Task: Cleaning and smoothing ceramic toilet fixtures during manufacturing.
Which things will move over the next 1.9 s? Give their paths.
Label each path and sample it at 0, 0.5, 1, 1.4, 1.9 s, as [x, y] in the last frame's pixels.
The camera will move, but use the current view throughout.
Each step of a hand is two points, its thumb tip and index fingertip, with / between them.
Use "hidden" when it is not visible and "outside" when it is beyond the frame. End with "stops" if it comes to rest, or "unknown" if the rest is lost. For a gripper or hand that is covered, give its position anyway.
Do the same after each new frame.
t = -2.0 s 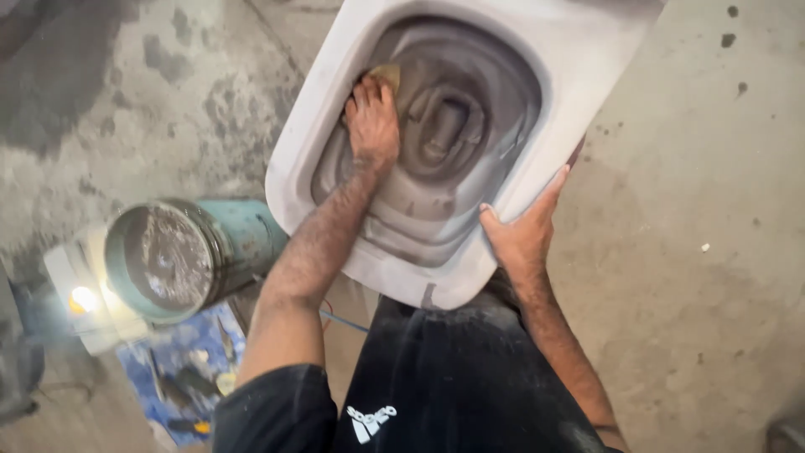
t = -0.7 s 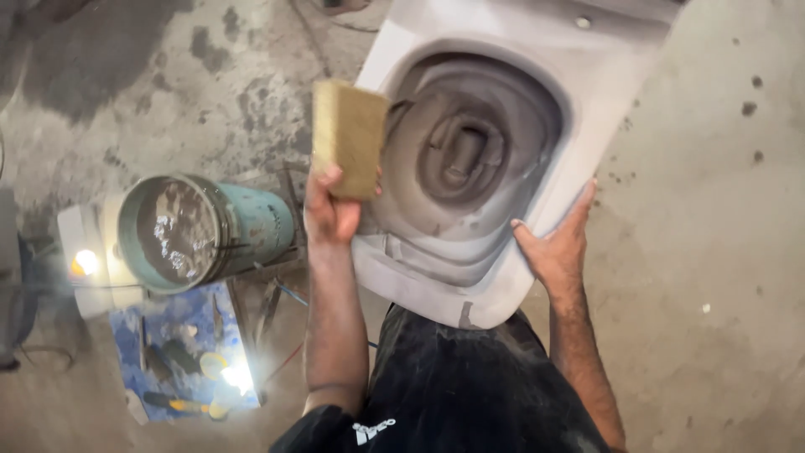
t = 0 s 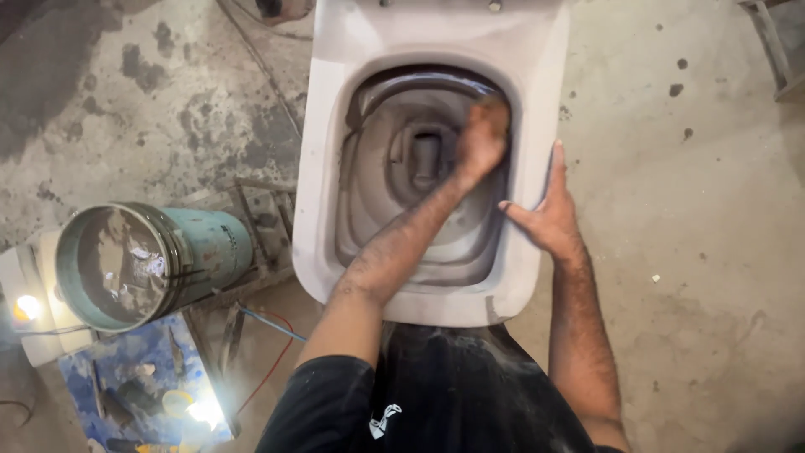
yellow-brown sponge: [494, 113] [68, 255] [228, 278] [182, 306] [231, 83]
grey ceramic toilet with tank: [430, 138] [440, 155] [417, 165] [431, 130] [425, 89]
left hand: [495, 131]/[489, 106] [79, 267]/[74, 242] [230, 270]/[216, 285] [182, 302]/[167, 299] [233, 78]/[209, 59]
right hand: [503, 205]/[562, 140] [531, 189]/[554, 125] [447, 240]/[465, 187] [434, 262]/[459, 201] [447, 249]/[477, 181]

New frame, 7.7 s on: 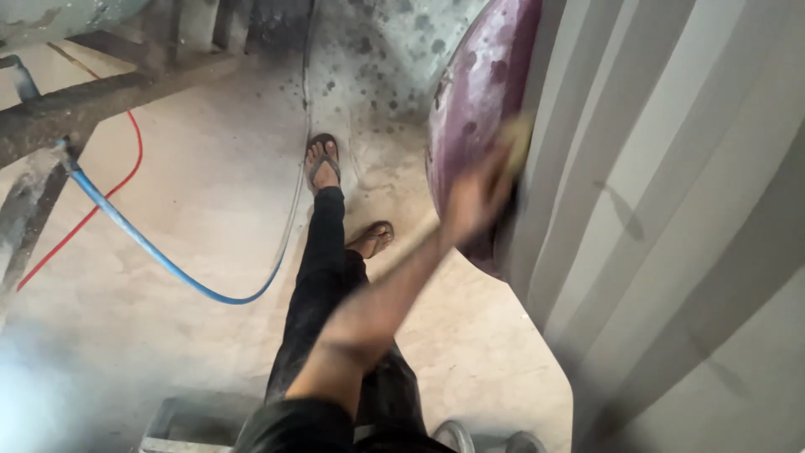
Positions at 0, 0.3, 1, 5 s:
yellow-brown sponge: [513, 148] [496, 350] [89, 54] [495, 282]
grey ceramic toilet with tank: hidden [686, 272] [716, 192] [665, 254]
left hand: [507, 172]/[507, 141] [487, 339]/[497, 338] [129, 81]/[91, 60] [468, 303]/[482, 253]

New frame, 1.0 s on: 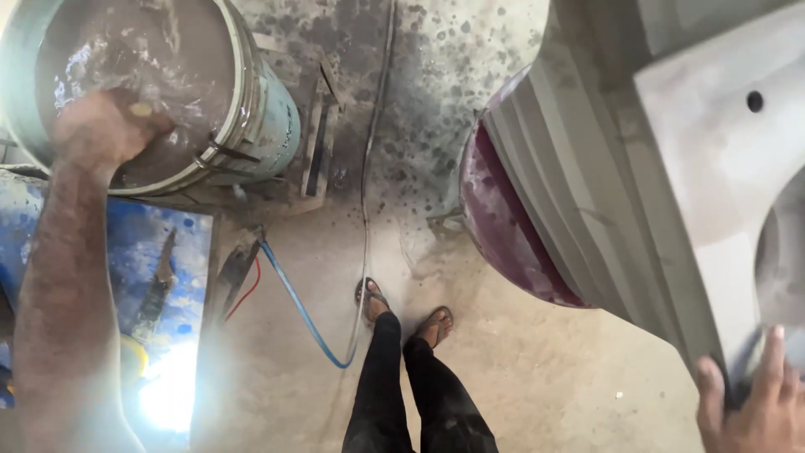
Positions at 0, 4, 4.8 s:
yellow-brown sponge: [141, 113] [490, 271] [371, 183]
grey ceramic toilet with tank: [673, 176] [633, 229] [630, 221]
left hand: [172, 131]/[141, 118] [469, 293]/[476, 246] [275, 69]/[246, 57]
right hand: [694, 369]/[768, 343] [696, 327]/[740, 337] [704, 192]/[740, 216]

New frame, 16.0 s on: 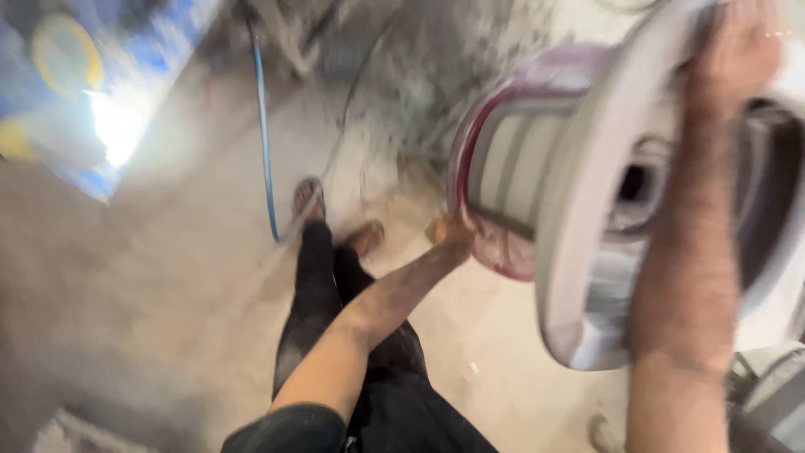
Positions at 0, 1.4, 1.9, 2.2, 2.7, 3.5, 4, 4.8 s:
yellow-brown sponge: [438, 230] outside [328, 34] outside outside hidden outside hidden
grey ceramic toilet with tank: [642, 182] outside outside hidden outside outside outside outside
left hand: [462, 248]/[462, 227] [317, 33]/outside [349, 48]/[312, 17] outside outside unknown
right hand: [701, 40]/[704, 10] [614, 285]/[611, 320] outside outside outside outside outside unknown

